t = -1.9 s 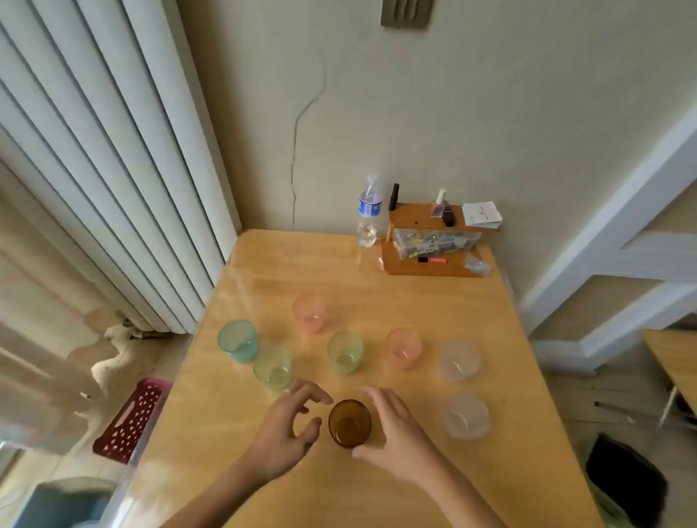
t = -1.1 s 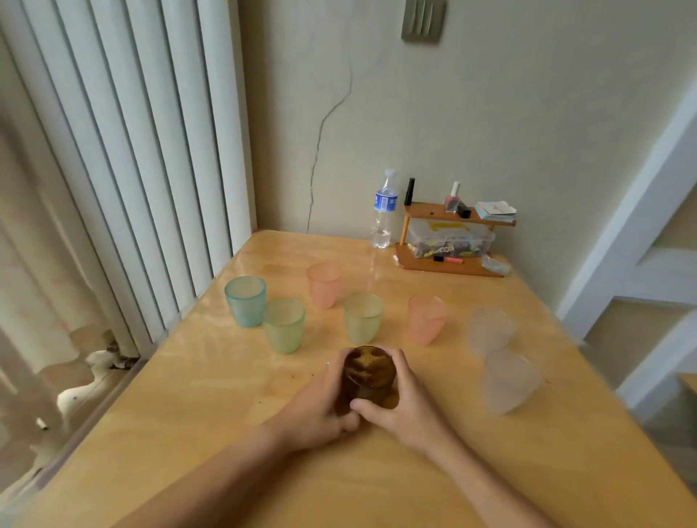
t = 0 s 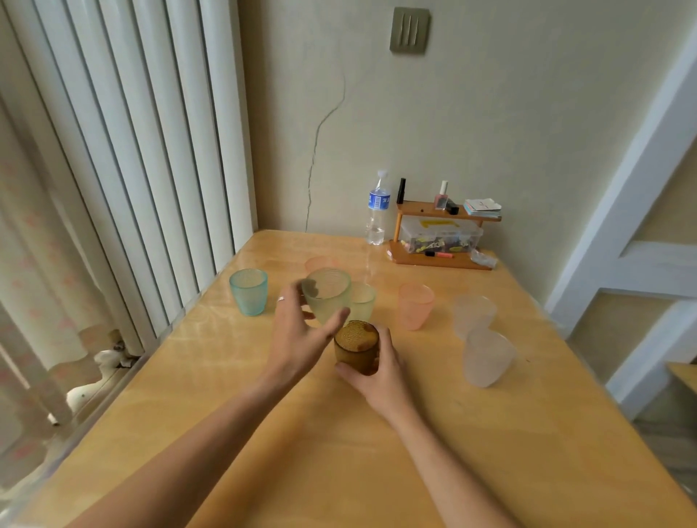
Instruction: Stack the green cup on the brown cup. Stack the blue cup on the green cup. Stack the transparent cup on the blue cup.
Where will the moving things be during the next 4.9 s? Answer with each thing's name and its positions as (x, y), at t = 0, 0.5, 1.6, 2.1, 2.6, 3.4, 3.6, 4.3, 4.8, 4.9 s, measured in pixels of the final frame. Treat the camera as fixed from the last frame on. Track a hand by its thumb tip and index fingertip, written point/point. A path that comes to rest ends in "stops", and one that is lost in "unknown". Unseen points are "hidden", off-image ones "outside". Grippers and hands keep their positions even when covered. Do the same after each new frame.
brown cup: (356, 347) (357, 357) (358, 359) (357, 358) (359, 360) (364, 362) (363, 362) (358, 366) stops
green cup: (327, 295) (357, 329) (362, 343) stops
blue cup: (249, 292) (249, 292) (248, 290) (316, 286) (353, 294) (362, 316) stops
transparent frosted cup: (487, 358) (487, 358) (487, 358) (487, 358) (487, 358) (487, 358) (487, 358) (479, 353) (431, 299) (418, 276)
left hand: (346, 310)/(313, 283) (370, 354)/(348, 317) (267, 294)/(225, 277) (330, 292)/(302, 265) (365, 297)/(343, 266) (375, 329)/(354, 298) (372, 331)/(351, 298) (375, 333)/(358, 294) (373, 332)/(352, 278) (373, 334)/(346, 276)
right hand: (334, 365)/(362, 329) (339, 368)/(364, 334) (343, 356)/(363, 328) (342, 355)/(364, 326) (343, 354)/(366, 323) (347, 359)/(364, 328) (349, 363)/(364, 326) (463, 336)/(491, 333) (410, 299)/(439, 267) (395, 284)/(424, 249)

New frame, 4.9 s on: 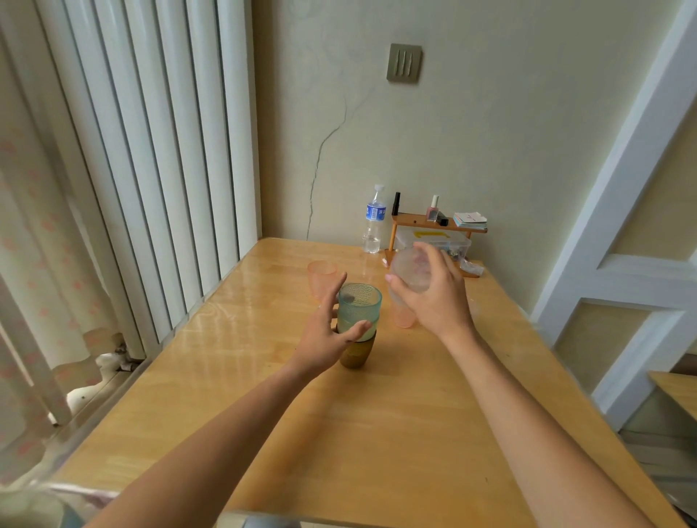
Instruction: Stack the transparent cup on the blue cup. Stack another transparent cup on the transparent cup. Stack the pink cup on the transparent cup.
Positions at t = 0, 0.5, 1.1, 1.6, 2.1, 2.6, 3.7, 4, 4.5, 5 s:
transparent frosted cup: (408, 272) (360, 285) (360, 291) (361, 290) (363, 290) (361, 291) stops
transparent frosted cup: (459, 312) (459, 312) (459, 312) (455, 311) (433, 280) (378, 247) (366, 273) stops
pink cup: (403, 314) (403, 314) (403, 314) (403, 314) (403, 314) (403, 314) (403, 314) (404, 304) (407, 274) (396, 213)
left hand: (369, 323)/(346, 273) (367, 325)/(357, 289) (383, 306)/(368, 274) (382, 303)/(366, 274) (382, 302)/(365, 272) (380, 305)/(365, 276) (379, 306)/(363, 281) (380, 306)/(363, 281) (383, 305)/(365, 280) (381, 311)/(365, 279)
right hand: (388, 278)/(414, 249) (342, 288)/(360, 256) (362, 267)/(361, 258) (437, 317)/(459, 304) (419, 278)/(448, 258) (361, 253)/(383, 220) (399, 283)/(415, 278) (392, 306)/(420, 288) (393, 273)/(417, 254) (381, 216)/(410, 191)

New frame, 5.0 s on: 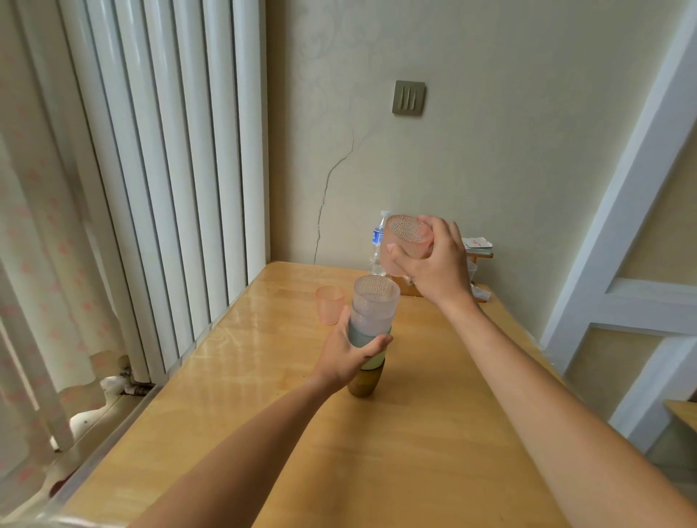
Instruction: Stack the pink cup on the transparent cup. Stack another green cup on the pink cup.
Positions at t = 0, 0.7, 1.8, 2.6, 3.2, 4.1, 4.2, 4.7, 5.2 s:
brown cup: (365, 381) (364, 380) (301, 360) stops
blue cup: (366, 341) (304, 320) stops
transparent frosted cup: (370, 323) (369, 323) (369, 323) (306, 310) (303, 310) (306, 304) stops
transparent frosted cup: (375, 298) (375, 298) (304, 292) (305, 292) (302, 291) (303, 292) (304, 293) (305, 285) (314, 288)
pink cup: (405, 244) (374, 280) (301, 264) (302, 265) (299, 266) (298, 271) (299, 271) (302, 261) (313, 264)
green cup: hidden hidden (357, 332) (354, 305) (314, 207) (292, 237) (292, 236) (298, 233) (298, 233)
left hand: (390, 339)/(374, 307) (379, 382)/(361, 323) (322, 285)/(303, 253) (325, 286)/(300, 257) (323, 288)/(297, 253) (323, 269)/(292, 237) (321, 270)/(291, 239) (320, 260)/(295, 234) (332, 262)/(306, 235)
right hand: (390, 247)/(418, 221) (357, 292)/(385, 260) (298, 276)/(308, 262) (339, 301)/(360, 287) (303, 207)/(325, 186) (283, 234)/(308, 221) (282, 233)/(309, 222) (344, 281)/(343, 289) (333, 305)/(337, 311)

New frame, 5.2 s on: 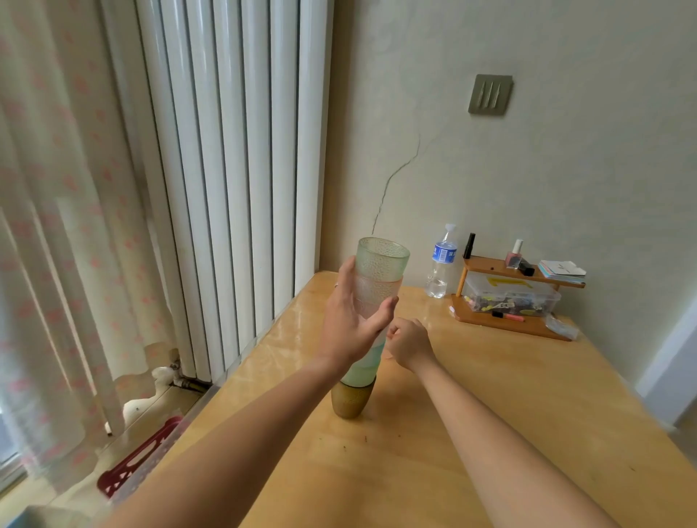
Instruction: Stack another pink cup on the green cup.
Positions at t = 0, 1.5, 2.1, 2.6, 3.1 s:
brown cup: (352, 398) (352, 398) (349, 401) (369, 393) (422, 351)
green cup: (358, 376) (358, 376) (358, 376) (358, 376) (430, 329)
blue cup: (366, 358) (366, 358) (366, 358) (366, 358) (436, 314)
transparent frosted cup: (370, 341) (370, 341) (370, 341) (370, 341) (441, 298)
transparent frosted cup: (371, 321) (360, 329) (357, 323) (383, 315) (439, 281)
pink cup: (375, 295) (361, 305) (359, 303) (388, 292) (449, 262)
green cup: (381, 262) (381, 262) (364, 279) (393, 265) (454, 240)
pink cup: (389, 342) (367, 248) (368, 243) (398, 233) (460, 215)
left hand: (396, 293)/(366, 256) (382, 315)/(353, 277) (379, 383)/(347, 316) (386, 396)/(371, 344) (441, 352)/(423, 312)
right hand: (388, 335)/(392, 342) (351, 252)/(378, 217) (340, 282)/(387, 232) (367, 321)/(396, 286) (429, 285)/(454, 257)

